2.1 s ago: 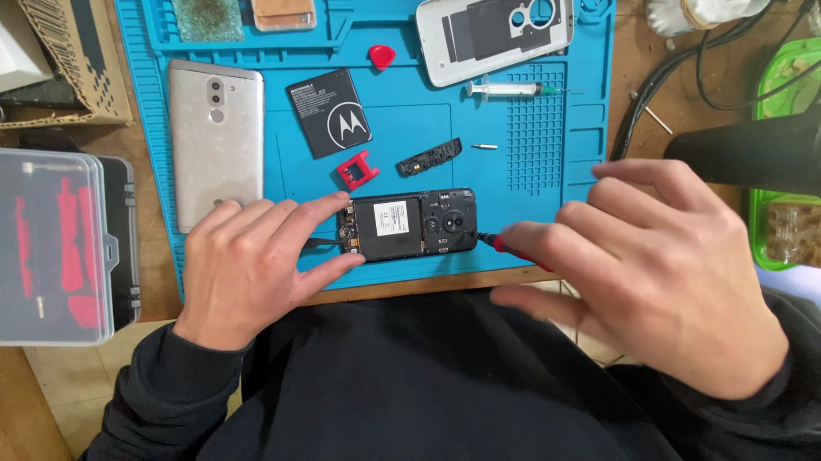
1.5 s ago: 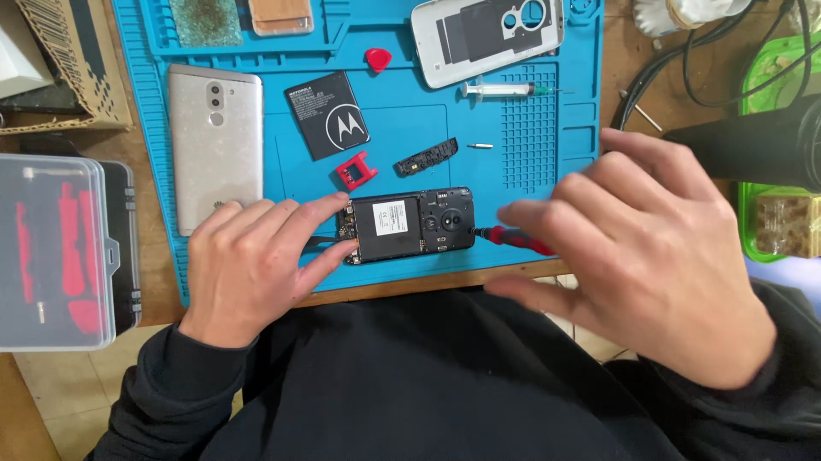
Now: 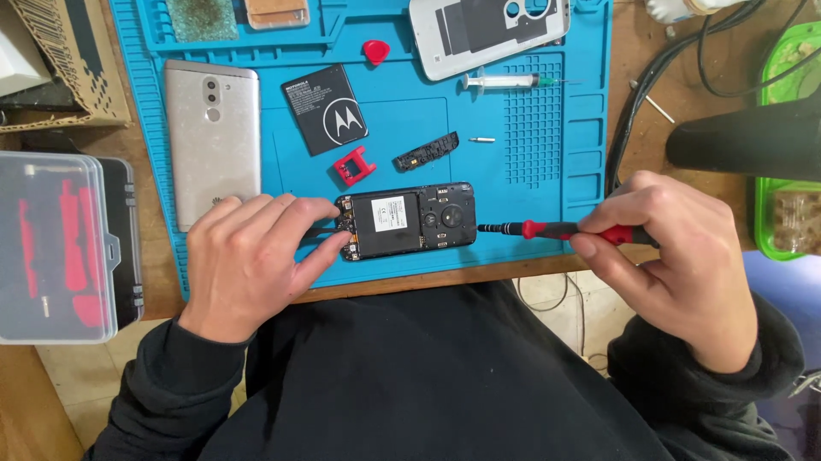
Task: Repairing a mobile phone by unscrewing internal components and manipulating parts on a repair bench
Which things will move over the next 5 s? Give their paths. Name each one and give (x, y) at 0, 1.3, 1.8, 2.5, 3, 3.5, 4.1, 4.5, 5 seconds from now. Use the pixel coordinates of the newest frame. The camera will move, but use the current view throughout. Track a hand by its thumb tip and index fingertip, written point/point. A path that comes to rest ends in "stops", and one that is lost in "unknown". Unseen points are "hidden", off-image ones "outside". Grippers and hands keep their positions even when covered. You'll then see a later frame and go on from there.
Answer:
red and grey precision screwdriver: (571, 232) (505, 208) (505, 211) (508, 218) stops
black curved tweezers: (317, 233) (326, 238) (331, 242) (335, 249) (339, 251) stops
left hand: (350, 226)/(324, 215) (353, 246)/(356, 217) (353, 248)/(356, 222) (358, 254)/(361, 226) stops
right hand: (573, 235)/(594, 229) (564, 202)/(561, 191) (550, 208)/(567, 198) (556, 214)/(572, 202) (554, 212)/(570, 201) (554, 208)/(568, 197) (555, 206)/(566, 197) (556, 220)/(578, 201) (551, 220)/(580, 206)

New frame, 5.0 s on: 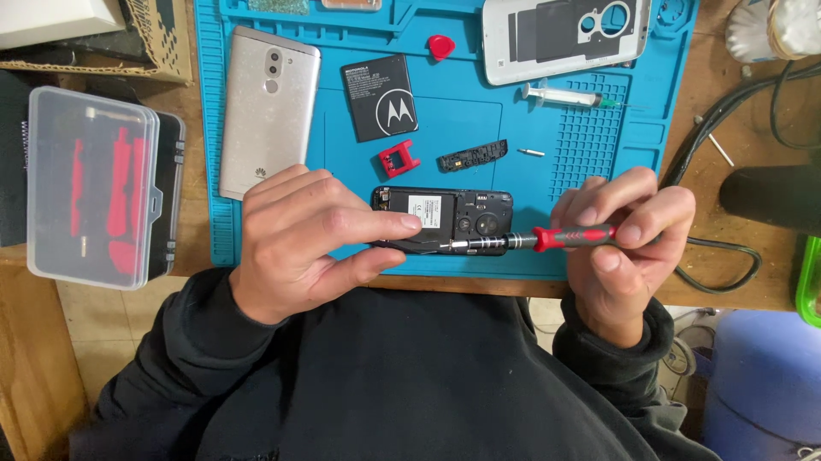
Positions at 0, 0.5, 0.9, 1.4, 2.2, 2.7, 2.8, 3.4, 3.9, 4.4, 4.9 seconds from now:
red and grey precision screwdriver: (552, 238) (552, 242) (552, 242) (552, 244) (551, 244) (551, 244) (550, 243) (548, 243) (547, 243) (550, 236) (573, 196)
black curved tweezers: (384, 243) (383, 240) (385, 243) (386, 244) (386, 243) (386, 244) (386, 244) (386, 246) (387, 243) (384, 232) (359, 171)
left hand: (403, 253)/(409, 222) (401, 249)/(407, 218) (404, 251)/(413, 222) (406, 253)/(414, 221) (404, 251)/(415, 222) (403, 253)/(414, 223) (402, 254)/(414, 222) (404, 253)/(415, 222) (405, 250)/(414, 222) (394, 235)/(398, 210) (373, 168)/(365, 158)
right hand: (599, 247)/(631, 239) (596, 251)/(633, 246) (594, 251)/(634, 250) (596, 252)/(632, 257) (593, 255)/(632, 260) (594, 254)/(631, 260) (595, 255)/(631, 260) (590, 252)/(630, 257) (592, 252)/(630, 253) (594, 245)/(634, 245) (613, 216)/(651, 222)

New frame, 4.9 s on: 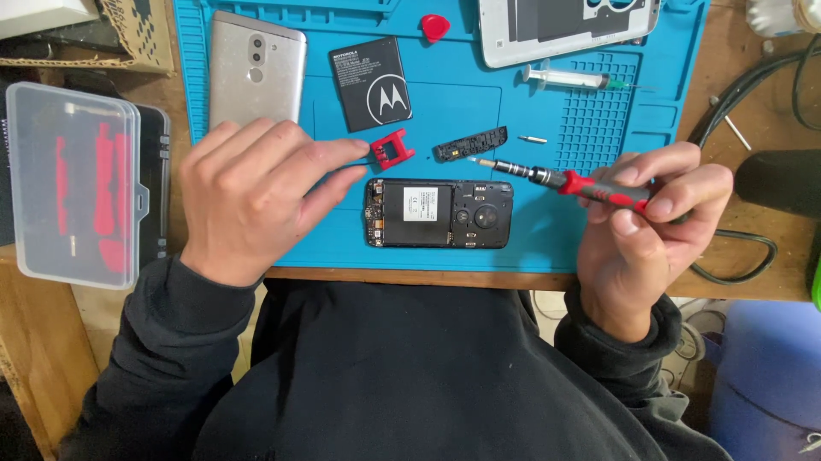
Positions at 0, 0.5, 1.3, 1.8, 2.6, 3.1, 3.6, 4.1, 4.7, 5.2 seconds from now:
red and grey precision screwdriver: (580, 186) (593, 173) (590, 176) (585, 174) (598, 206) (684, 238) (617, 228) (598, 215) (614, 216) (597, 207)
black curved tweezers: (353, 163) (410, 163) (418, 163) (364, 158) (305, 172) hidden hidden hidden hidden hidden
left hand: (367, 158)/(358, 148) (409, 156)/(400, 150) (419, 151)/(411, 151) (375, 150)/(370, 138) (338, 154)/(320, 155) (383, 238)/(353, 175) (400, 243)/(383, 172) (400, 250)/(376, 183) (402, 252)/(376, 188) (404, 255)/(378, 188)
right hand: (622, 207)/(664, 213) (636, 199)/(673, 201) (636, 200)/(670, 203) (632, 199)/(666, 200) (698, 211)/(694, 193) (764, 284)/(815, 254) (635, 242)/(660, 254) (612, 220)/(655, 218) (620, 216)/(689, 213) (603, 199)/(669, 193)

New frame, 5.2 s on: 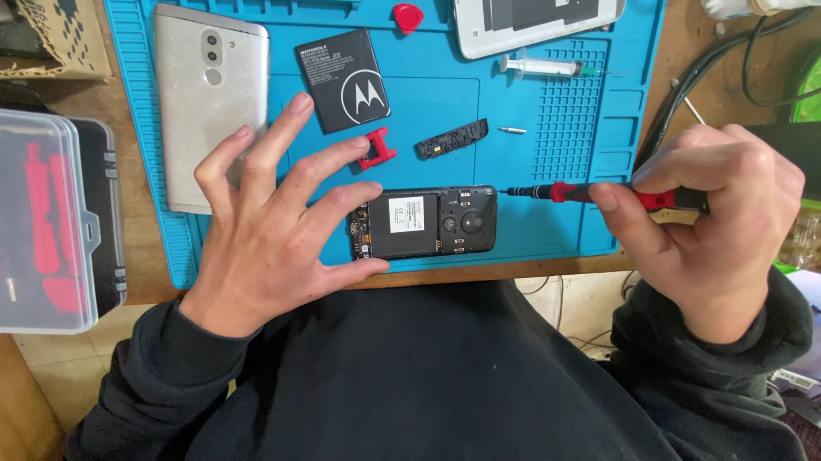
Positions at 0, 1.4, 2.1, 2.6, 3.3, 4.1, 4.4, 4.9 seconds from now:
opened black smartphone: (423, 223) (421, 225) (425, 223) (428, 232) (422, 195) (396, 219) (395, 217) (377, 213)
red and grey precision screwdriver: (588, 193) (560, 217) (620, 187) (558, 192) (553, 197) stops
left hand: (398, 257)/(366, 191) (389, 255)/(365, 189) (410, 252)/(364, 187) (401, 254)/(371, 196) (323, 284)/(434, 77) (231, 221)/(465, 63) (238, 239)/(457, 67) (221, 189)/(442, 63)
right hand: (593, 185)/(655, 176) (517, 245)/(566, 204) (678, 206)/(690, 164) (570, 202)/(600, 160) (461, 265)/(450, 229) (407, 374)/(397, 343) (406, 376)/(394, 349) (405, 368)/(387, 355)

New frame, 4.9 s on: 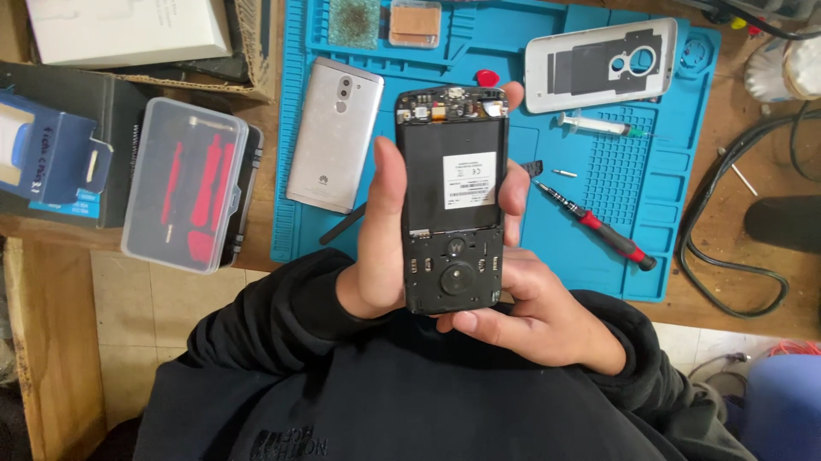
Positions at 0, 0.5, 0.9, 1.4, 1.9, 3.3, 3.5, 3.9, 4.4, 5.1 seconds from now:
opened black smartphone: (453, 200) (450, 188) (396, 153) (420, 175) (436, 181) stops
red and grey precision screwdriver: (595, 224) (595, 224) (597, 225) (607, 270) (557, 264) (558, 266) (554, 265) (563, 263) stops
left hand: (374, 144)/(517, 94) (378, 145)/(508, 89) (336, 124)/(438, 62) (384, 143)/(459, 91) (410, 156)/(473, 104) (419, 161)/(467, 105) (417, 161)/(462, 102) (419, 168)/(459, 102) stops
right hand: (458, 318)/(442, 316) (478, 286)/(494, 275) (603, 247)/(631, 235) (629, 304)/(669, 286) (594, 275)/(626, 265) (581, 287)/(622, 276) (573, 288)/(610, 281) (613, 288)/(624, 260) (624, 294)/(636, 280) (626, 285)/(631, 267)

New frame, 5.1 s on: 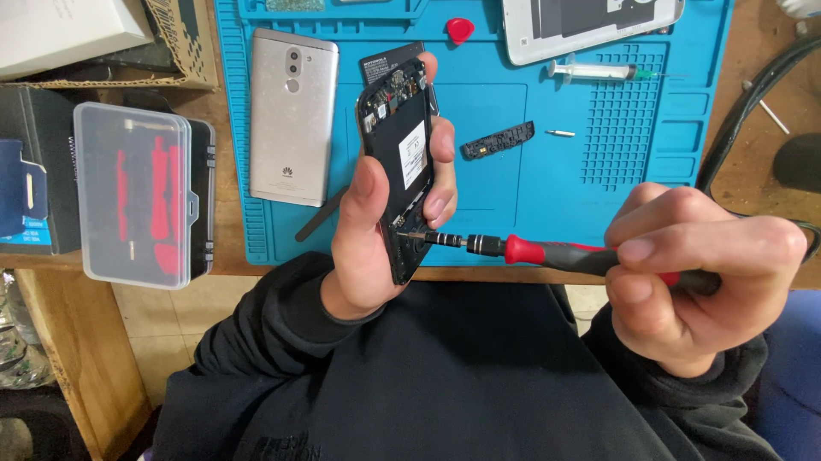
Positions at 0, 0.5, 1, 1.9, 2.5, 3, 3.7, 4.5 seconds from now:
red and grey precision screwdriver: (554, 255) (546, 257) (539, 271) (542, 271) (542, 274) (543, 272) (541, 256) (545, 254)
left hand: (370, 165)/(425, 73) (368, 162)/(417, 74) (381, 165)/(422, 88) (381, 169)/(420, 89) (381, 175)/(435, 157) (374, 173)/(399, 83) stops
right hand: (627, 277)/(634, 252) (599, 277)/(606, 246) (582, 298)/(576, 278) (550, 341)/(605, 224) (544, 348)/(565, 262) (562, 289)/(609, 275) (564, 338)/(587, 236) (565, 289)/(628, 239)

